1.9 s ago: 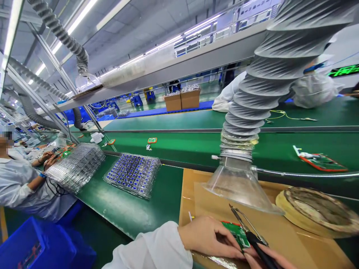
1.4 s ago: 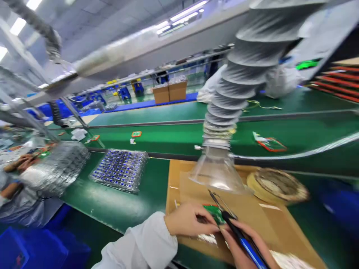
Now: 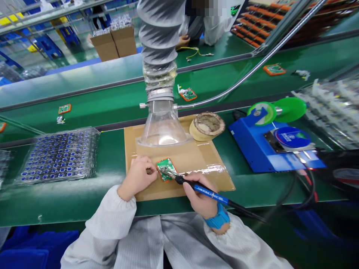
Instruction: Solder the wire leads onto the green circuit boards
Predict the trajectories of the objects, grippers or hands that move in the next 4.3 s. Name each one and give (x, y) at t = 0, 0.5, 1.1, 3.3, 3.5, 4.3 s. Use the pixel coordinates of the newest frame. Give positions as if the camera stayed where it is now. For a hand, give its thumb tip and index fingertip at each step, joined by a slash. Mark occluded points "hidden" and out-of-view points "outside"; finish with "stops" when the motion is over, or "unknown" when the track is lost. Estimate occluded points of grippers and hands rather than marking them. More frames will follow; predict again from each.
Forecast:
blue and black soldering iron: (201, 189) (200, 192) (199, 195) (232, 173) (233, 176) (183, 184)
green circuit board with orange rim: (166, 170) (167, 169) (167, 169) (60, 123) stops
green circuit board with orange rim: (188, 94) (188, 94) (188, 94) hidden (149, 91) (160, 174)
right hand: (184, 182)/(185, 182) (184, 183)/(185, 184) (183, 186)/(183, 186) (216, 165)/(219, 158) (216, 166)/(220, 159) (170, 181)/(170, 166)

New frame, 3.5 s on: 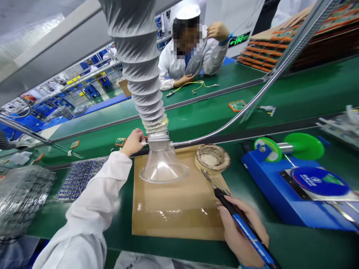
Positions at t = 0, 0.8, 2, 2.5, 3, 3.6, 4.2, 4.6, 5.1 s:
blue and black soldering iron: (240, 223) (184, 223) hidden (182, 230) (184, 225) (187, 221) (196, 229) (193, 230) (193, 230)
green circuit board with orange rim: (144, 140) (155, 210) hidden (146, 215) (152, 207) (157, 203) (160, 198) stops
left hand: (146, 139)/(143, 142) (152, 198)/(151, 194) (109, 187)/(111, 187) (169, 224)/(168, 223) (163, 216)/(164, 218) (158, 197)/(158, 202) (158, 194)/(157, 199) stops
right hand: (219, 207)/(224, 199) (170, 216)/(172, 199) unknown

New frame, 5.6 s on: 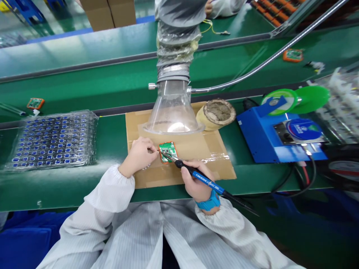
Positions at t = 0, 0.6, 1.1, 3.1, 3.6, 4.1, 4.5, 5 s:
blue and black soldering iron: (200, 176) (204, 174) (252, 155) hidden (185, 171) (178, 170) (179, 167) (186, 164)
green circuit board with orange rim: (168, 152) (168, 152) (170, 155) (45, 101) stops
green circuit board with orange rim: (219, 65) (219, 65) (219, 65) (145, 150) (162, 160) (160, 156) (162, 151) (163, 158)
left hand: (155, 152)/(154, 157) (155, 152)/(154, 158) (155, 155)/(153, 157) (137, 154)/(139, 152) (167, 206)/(168, 182) (154, 202)/(156, 178) (151, 180)/(149, 165) (115, 162)/(115, 159)
right hand: (182, 167)/(182, 165) (188, 166)/(188, 164) (238, 143)/(242, 139) unknown

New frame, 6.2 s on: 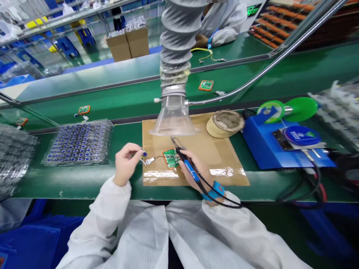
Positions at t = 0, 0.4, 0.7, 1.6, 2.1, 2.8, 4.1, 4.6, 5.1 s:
blue and black soldering iron: (189, 167) (193, 164) (193, 165) (204, 177) (199, 178) (199, 179) (237, 177) (235, 172) (235, 170)
green circuit board with orange rim: (172, 158) (169, 155) (169, 157) (171, 163) (174, 165) (174, 166) (143, 156) (108, 106) (108, 106)
green circuit board with orange rim: (206, 85) (206, 85) (206, 85) (206, 85) (206, 85) (206, 85) (206, 85) (206, 85) (175, 74)
left hand: (142, 150)/(140, 153) (176, 164)/(173, 166) (173, 164)/(172, 167) (162, 159)/(159, 163) (162, 159)/(160, 163) (161, 159)/(159, 163) (143, 142)/(138, 144) (146, 101)/(146, 98) (145, 112)/(143, 114)
right hand: (180, 162)/(180, 152) (175, 161)/(181, 149) (176, 160)/(181, 152) (191, 171)/(190, 169) (186, 171)/(186, 170) (186, 172)/(186, 170) (219, 164)/(225, 157) stops

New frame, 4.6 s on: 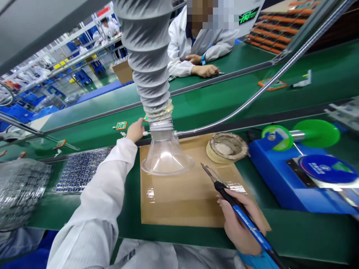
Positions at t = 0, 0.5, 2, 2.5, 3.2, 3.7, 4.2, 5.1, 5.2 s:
blue and black soldering iron: (240, 215) (239, 213) (186, 214) (183, 210) (184, 216) (190, 210) (208, 214) (201, 217) (201, 217)
green circuit board with orange rim: (147, 118) (145, 131) (165, 194) (165, 189) (166, 189) (170, 186) (175, 185) (178, 186) (178, 186)
left hand: (143, 127)/(143, 124) (143, 138)/(141, 139) (90, 182)/(92, 184) (92, 183)/(95, 179) (152, 205)/(150, 207) (169, 204)/(166, 207) (163, 185)/(161, 191) stops
right hand: (221, 200)/(224, 192) (220, 200)/(224, 193) (170, 207)/(173, 190) (170, 205)/(172, 189) (168, 210)/(170, 197) (170, 201)/(175, 194) (189, 201)/(191, 193) (186, 205)/(185, 203) (186, 205)/(186, 203)

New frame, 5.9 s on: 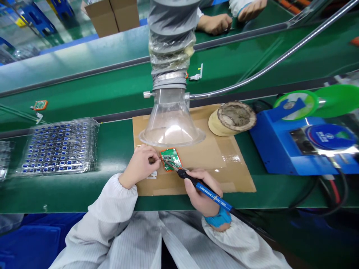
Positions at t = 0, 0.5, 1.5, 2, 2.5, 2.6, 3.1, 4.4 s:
blue and black soldering iron: (204, 188) (208, 189) (248, 175) (245, 179) (238, 176) (237, 179) (209, 181) (184, 179)
green circuit board with orange rim: (171, 159) (170, 159) (132, 139) (104, 95) stops
green circuit board with orange rim: (187, 75) hidden hidden hidden (145, 105) (137, 116) (166, 177) (166, 170)
left hand: (158, 161)/(156, 166) (158, 160)/(156, 165) (123, 136)/(119, 137) unknown
right hand: (186, 178)/(186, 176) (190, 178)/(190, 175) (229, 162)/(232, 155) (226, 164)/(231, 155) (221, 168)/(226, 160) (218, 168)/(222, 160) (189, 173)/(191, 160) (175, 172)/(175, 161)

